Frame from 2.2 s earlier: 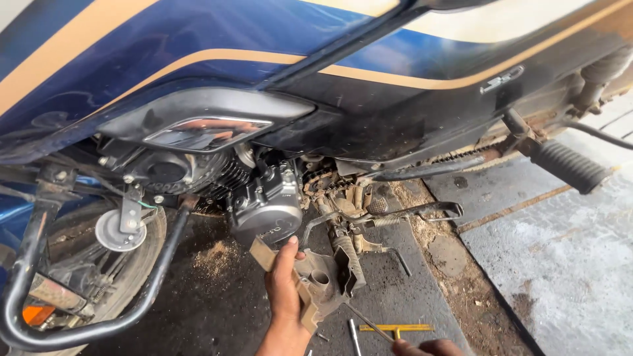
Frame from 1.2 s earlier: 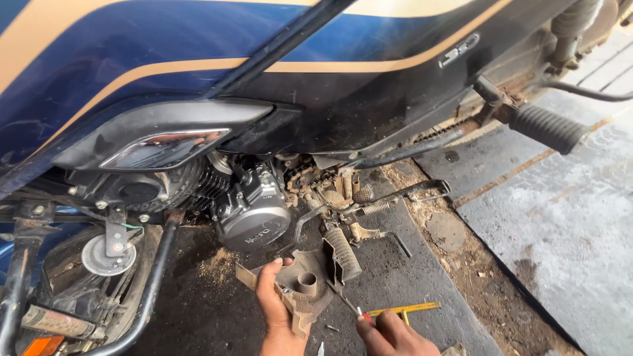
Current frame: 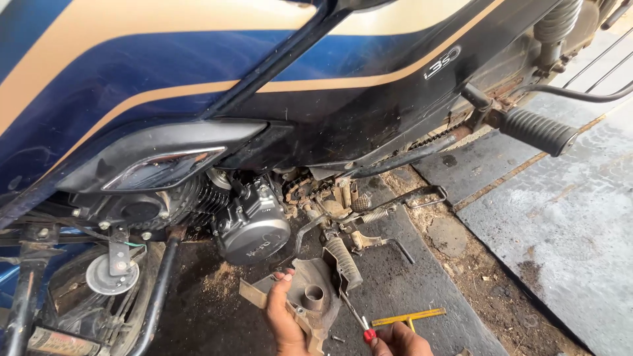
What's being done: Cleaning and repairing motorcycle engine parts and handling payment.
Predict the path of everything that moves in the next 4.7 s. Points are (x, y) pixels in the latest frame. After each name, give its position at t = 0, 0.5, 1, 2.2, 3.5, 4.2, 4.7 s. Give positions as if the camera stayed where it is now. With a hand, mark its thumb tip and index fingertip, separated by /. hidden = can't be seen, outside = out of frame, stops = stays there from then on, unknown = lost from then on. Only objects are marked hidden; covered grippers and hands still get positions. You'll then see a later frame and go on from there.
red-handled screwdriver: (361, 322) (366, 325) (368, 310) (370, 324) (363, 321) (364, 318) (369, 320)
right hand: (373, 337)/(376, 335) (378, 340)/(380, 335) (383, 331)/(384, 325) (380, 328)/(385, 327) outside/(371, 330) (383, 352)/(367, 326) (383, 342)/(371, 324)

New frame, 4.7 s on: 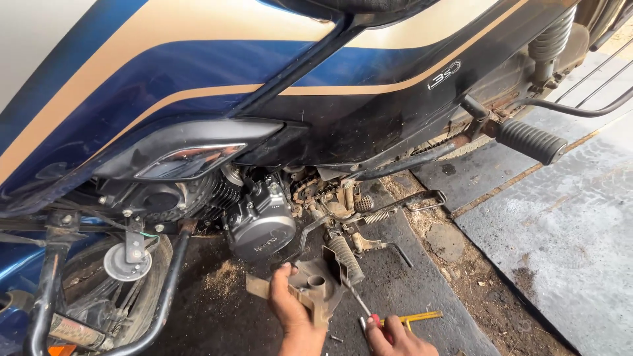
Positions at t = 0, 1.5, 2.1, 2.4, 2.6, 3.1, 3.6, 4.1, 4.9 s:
grey metal sprocket cover: (314, 285) (319, 281) (317, 290) (318, 286) (318, 290) (328, 295) (332, 294) (331, 291) (333, 298)
red-handled screwdriver: (368, 312) (396, 256) (416, 263) (399, 315) (399, 321) (383, 336) (380, 333) (371, 332) (387, 335)
left hand: (287, 266)/(294, 269) (339, 272)/(309, 255) (287, 266)/(290, 262) (267, 264)/(290, 271) (266, 267)/(292, 274) (301, 278)/(306, 274) (309, 284)/(305, 275) stops
right hand: (381, 334)/(370, 316) (412, 261)/(406, 246) (424, 277)/(424, 258) (423, 332)/(417, 316) (419, 340)/(410, 321) (393, 355)/(394, 334) (390, 355)/(391, 336) outside/(388, 337) outside/(399, 337)

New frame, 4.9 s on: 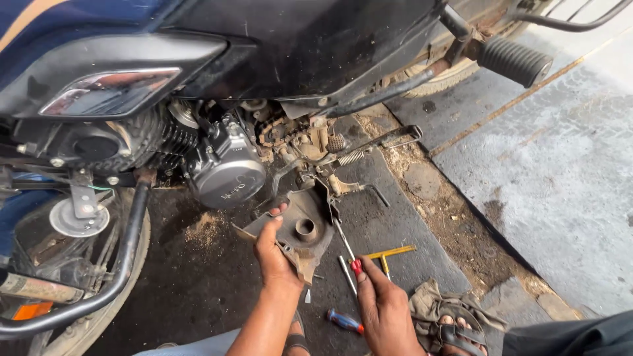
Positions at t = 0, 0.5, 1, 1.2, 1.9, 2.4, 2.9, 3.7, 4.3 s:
red-handled screwdriver: (351, 255) (353, 254) (353, 249) (354, 247) (358, 250) (351, 250) (353, 248) (346, 225) (346, 226)
right hand: (362, 275)/(363, 256) (363, 274)/(364, 256) (363, 270)/(364, 251) (363, 271)/(365, 251) (366, 273)/(368, 250) (357, 280)/(361, 247) (359, 275)/(362, 246) (361, 270)/(355, 235) (363, 270)/(354, 234)

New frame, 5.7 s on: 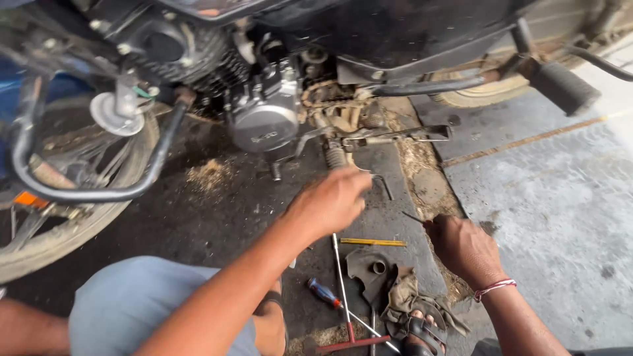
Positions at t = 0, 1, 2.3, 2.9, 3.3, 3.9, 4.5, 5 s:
grey metal sprocket cover: (371, 274) hidden (367, 283) (454, 124) (440, 102) (312, 224) (252, 236) (233, 221)
red-handled screwdriver: (418, 221) hidden hidden (513, 160) (489, 148) (392, 237) (434, 209) (425, 197)
left hand: (360, 200)/(361, 188) (297, 277)/(302, 266) (299, 289)/(306, 253) (295, 284)/(306, 243) (299, 287)/(308, 249) (345, 279)/(283, 142) (208, 226)/(292, 171) (187, 216)/(242, 168)
right hand: (426, 225)/(439, 233) (395, 214)/(394, 209) (391, 294)/(394, 288) (477, 152)/(490, 152) (465, 138)/(453, 134) (361, 243)/(361, 229) (409, 226)/(417, 220) unknown

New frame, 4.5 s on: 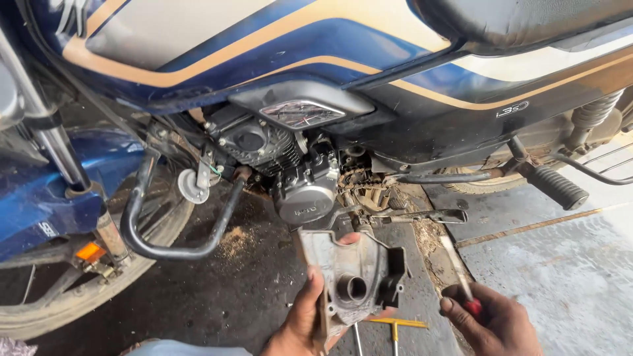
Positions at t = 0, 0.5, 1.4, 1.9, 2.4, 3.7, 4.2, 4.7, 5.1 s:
grey metal sprocket cover: (349, 277) (332, 268) (350, 241) (345, 226) (346, 219) (346, 222) (343, 226) (346, 229) (343, 220)
red-handled screwdriver: (464, 287) (456, 274) (440, 249) (406, 223) (405, 220) (394, 240) (394, 243) (387, 239) (385, 232)
left hand: (313, 271)/(357, 242) (302, 262)/(326, 236) (353, 233)/(355, 215) (338, 228)/(346, 208) (337, 225)/(346, 205) (337, 227)/(346, 207) (335, 232)/(344, 211) (336, 231)/(347, 212) (339, 226)/(348, 210)

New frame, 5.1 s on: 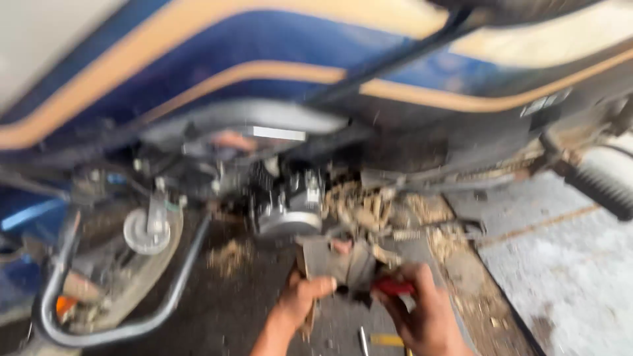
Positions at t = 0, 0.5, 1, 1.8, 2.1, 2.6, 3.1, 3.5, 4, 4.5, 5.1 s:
grey metal sprocket cover: (338, 271) (340, 283) (343, 280) (338, 278) (340, 277) (347, 277) (366, 286) stops
red-handled screwdriver: (391, 287) (420, 272) (420, 266) (415, 283) (407, 289) (433, 289) (419, 318) (416, 328) (404, 327) (413, 336) (429, 341)
left hand: (333, 283)/(344, 253) (327, 290)/(337, 253) (328, 290)/(342, 254) (330, 285)/(338, 255) (332, 284)/(340, 254) (341, 284)/(347, 254) (374, 301)/(374, 251) (373, 297)/(372, 256) (373, 297)/(371, 255) (374, 295)/(371, 254) (377, 295)/(372, 256)
right hand: (386, 291)/(401, 274) (416, 272)/(446, 260) (414, 268)/(445, 255) (400, 294)/(427, 287) (404, 295)/(433, 283) (422, 291)/(437, 282) (423, 326)/(432, 326) (414, 338)/(419, 336) (429, 349)/(414, 327) (430, 354)/(417, 334) (430, 349)/(425, 337)

